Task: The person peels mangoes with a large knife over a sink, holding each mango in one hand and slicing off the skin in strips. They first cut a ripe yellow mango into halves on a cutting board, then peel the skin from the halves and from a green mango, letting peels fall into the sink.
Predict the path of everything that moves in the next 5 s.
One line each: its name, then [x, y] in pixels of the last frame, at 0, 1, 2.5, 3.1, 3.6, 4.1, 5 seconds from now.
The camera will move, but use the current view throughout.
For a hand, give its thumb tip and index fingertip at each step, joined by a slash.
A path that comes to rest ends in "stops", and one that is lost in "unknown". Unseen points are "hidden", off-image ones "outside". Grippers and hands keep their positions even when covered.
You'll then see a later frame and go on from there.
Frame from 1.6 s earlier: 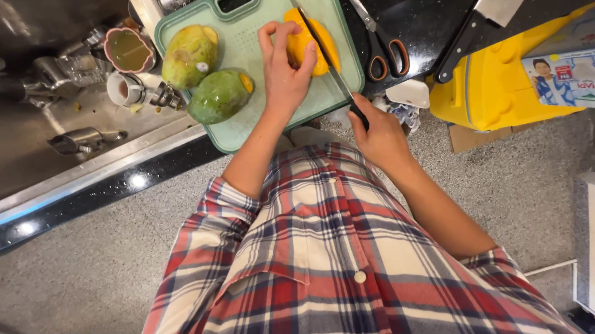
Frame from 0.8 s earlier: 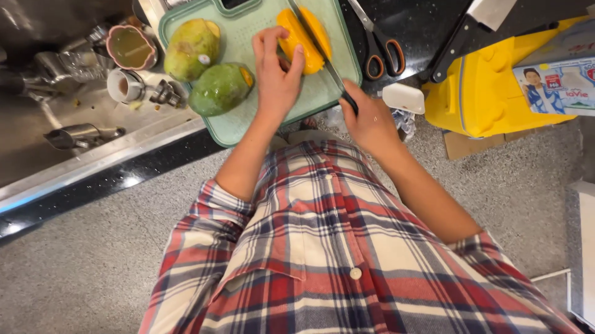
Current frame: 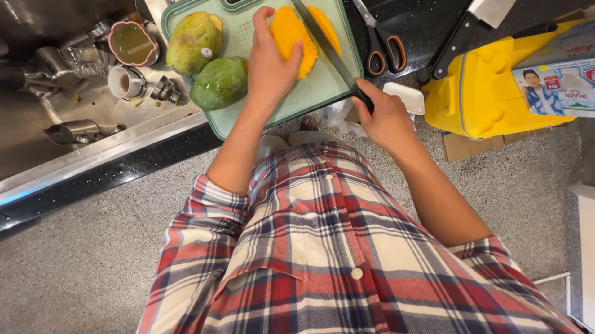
large black-handled knife: [333, 58] [338, 52] [323, 64] [322, 65] [329, 66] [325, 78] [314, 68]
peeled yellow mango: [293, 41] [286, 48] [301, 62] [306, 66] [307, 68] [307, 69] [303, 63]
yellow mango slice: [325, 30] [330, 13] stops
left hand: [300, 43]/[272, 10] [291, 45]/[274, 22] [315, 68]/[305, 43] [309, 66]/[301, 44] [307, 66]/[301, 49] [304, 63]/[297, 49] [300, 59]/[292, 47]
right hand: [353, 100]/[356, 80] [367, 71]/[356, 79] [340, 104]/[343, 84] [339, 108]/[343, 88] [344, 113]/[348, 90] [343, 127]/[345, 103] [331, 116]/[333, 91]

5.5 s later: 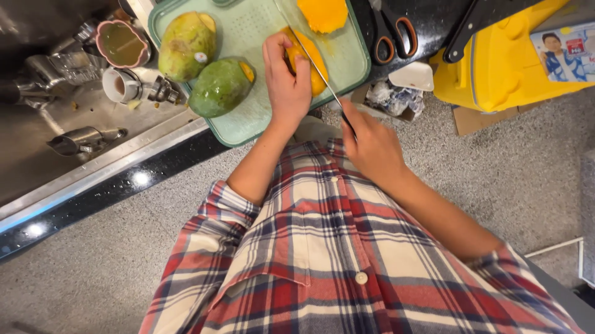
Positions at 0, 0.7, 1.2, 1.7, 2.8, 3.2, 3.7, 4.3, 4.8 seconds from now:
large black-handled knife: [318, 71] [316, 63] [328, 73] [346, 60] [408, 11] outside [362, 15] [355, 27] [316, 29]
peeled yellow mango: [305, 61] [304, 57] [306, 60] [313, 58] [312, 15] [291, 20] [299, 35] [278, 37] [253, 47]
yellow mango slice: hidden hidden [326, 62] [343, 46] [360, 40] stops
left hand: [298, 57]/[289, 43] [298, 55]/[288, 40] [297, 56]/[289, 39] [297, 68]/[293, 36] [323, 38]/[301, 5] [292, 16]/[296, 3] [287, 39]/[297, 22] [262, 39]/[272, 23] [240, 57]/[235, 30]
right hand: [340, 120]/[340, 94] [338, 112]/[338, 88] [352, 117]/[352, 93] [381, 108]/[379, 85] [433, 70]/[432, 47] [416, 78]/[413, 51] [389, 94]/[388, 65] [388, 101]/[388, 73] [356, 108]/[348, 77]

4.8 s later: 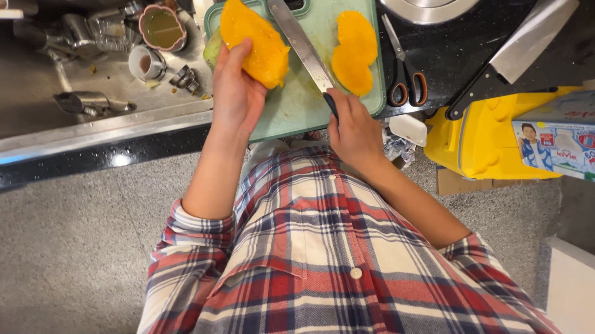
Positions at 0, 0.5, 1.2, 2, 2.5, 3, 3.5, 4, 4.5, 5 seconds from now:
large black-handled knife: [310, 59] [302, 56] [406, 31] [406, 31] [406, 31] [406, 31] [335, 44] [360, 62] [364, 39] [367, 38]
peeled yellow mango: [254, 44] [263, 45] [268, 45] [313, 6] outside outside outside stops
yellow mango slice: [351, 71] [351, 71] [351, 71] [351, 71] [351, 71] [383, 46] [374, 44] stops
dark green mango: [239, 83] [239, 83] [239, 83] [239, 83] [239, 83] [239, 83] [293, 43] [296, 50] [274, 25] [280, 29]
left hand: [242, 43]/[243, 22] [242, 49]/[239, 28] [230, 54]/[229, 34] outside outside unknown
right hand: [333, 120]/[332, 90] [305, 97]/[304, 74] [276, 81]/[271, 60] [400, 55]/[414, 45] [412, 57]/[426, 41] [392, 61]/[401, 51] [353, 78]/[364, 51] [366, 88]/[376, 65] stops

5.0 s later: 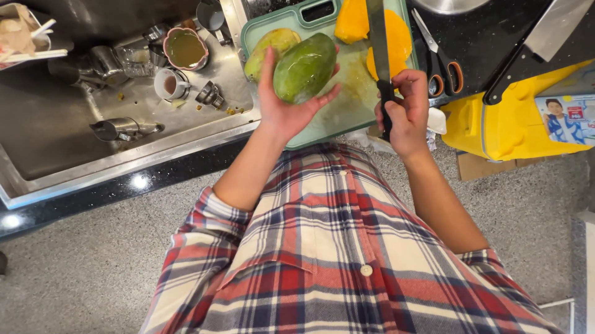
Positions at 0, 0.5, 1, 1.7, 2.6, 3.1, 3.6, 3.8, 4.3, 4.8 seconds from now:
large black-handled knife: [380, 51] [287, 103] [289, 104] [292, 118] [265, 103] [270, 89] [274, 82] [273, 76] [297, 82] [284, 64]
dark green mango: [305, 69] [320, 60] [317, 62] [287, 61] [260, 50] [264, 59] [256, 69] [260, 61] [265, 58] [270, 56]
left hand: [272, 60]/[312, 44] [300, 49]/[314, 23] [288, 40]/[316, 43] [244, 38]/[286, 30] [193, 38]/[238, 28] [188, 51]/[222, 41] [191, 60]/[213, 46] [171, 75]/[210, 48] [250, 95]/[211, 39] [262, 96]/[227, 38]
right hand: [388, 106]/[397, 84] [343, 124]/[344, 110] [342, 123]/[337, 112] [341, 109]/[328, 103] [300, 110]/[285, 103] [304, 103]/[291, 90] [302, 104]/[290, 87] [308, 102]/[297, 85] [318, 103]/[306, 87] [317, 94]/[310, 77]

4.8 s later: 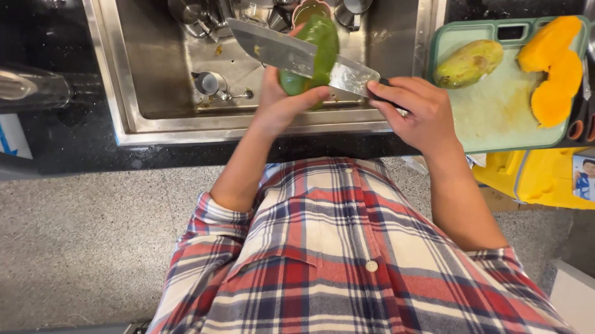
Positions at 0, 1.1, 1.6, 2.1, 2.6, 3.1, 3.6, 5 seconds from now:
large black-handled knife: [322, 68] [352, 25] [363, 37] [286, 94] [293, 99] [319, 99] [299, 94] [314, 61]
dark green mango: [310, 58] [311, 70] [239, 49] [281, 41] [279, 43] [276, 41] [298, 51] [300, 74]
left hand: [326, 95]/[303, 35] [331, 106]/[315, 49] [237, 41]/[225, 30] [248, 42]/[282, 33] [245, 39]/[282, 31] [244, 35]/[284, 30] [262, 42]/[289, 32] [266, 55]/[287, 46]
right hand: [375, 104]/[377, 88] [376, 72]/[377, 55] [380, 83]/[384, 63] [335, 119]/[333, 104] [344, 120]/[341, 108] [364, 117]/[359, 107] [356, 115]/[350, 102] [368, 99]/[366, 81]

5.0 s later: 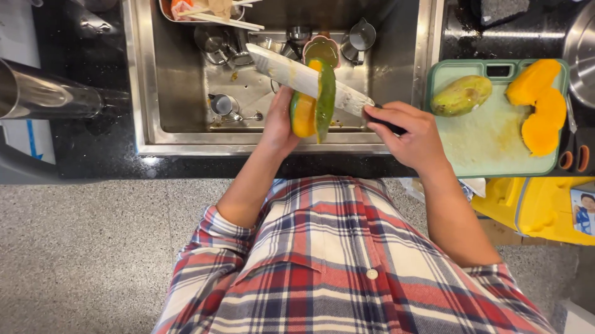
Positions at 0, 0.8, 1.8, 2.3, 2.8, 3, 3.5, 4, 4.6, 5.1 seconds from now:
large black-handled knife: [327, 89] [349, 58] [302, 125] [313, 123] [311, 129] [298, 131] [312, 131] [319, 122] [318, 118] [318, 108]
dark green mango: [312, 99] [318, 117] [292, 81] [291, 81] [295, 83] [305, 86] [296, 88] [303, 96] [294, 100] [306, 107]
left hand: [284, 81]/[302, 75] [300, 93]/[317, 89] [258, 72]/[295, 71] [264, 71]/[299, 67] [269, 70]/[302, 67] [278, 71]/[310, 69] [271, 72]/[305, 71] [275, 80]/[303, 78] [268, 81]/[300, 81] [277, 89]/[307, 85]
right hand: [374, 125]/[373, 109] [375, 97]/[375, 81] [347, 145]/[346, 131] [355, 139]/[356, 128] [354, 141]/[352, 131] [348, 139]/[344, 130] [358, 138]/[352, 130] [367, 136]/[363, 125] [364, 137]/[362, 123] [368, 132]/[367, 117]

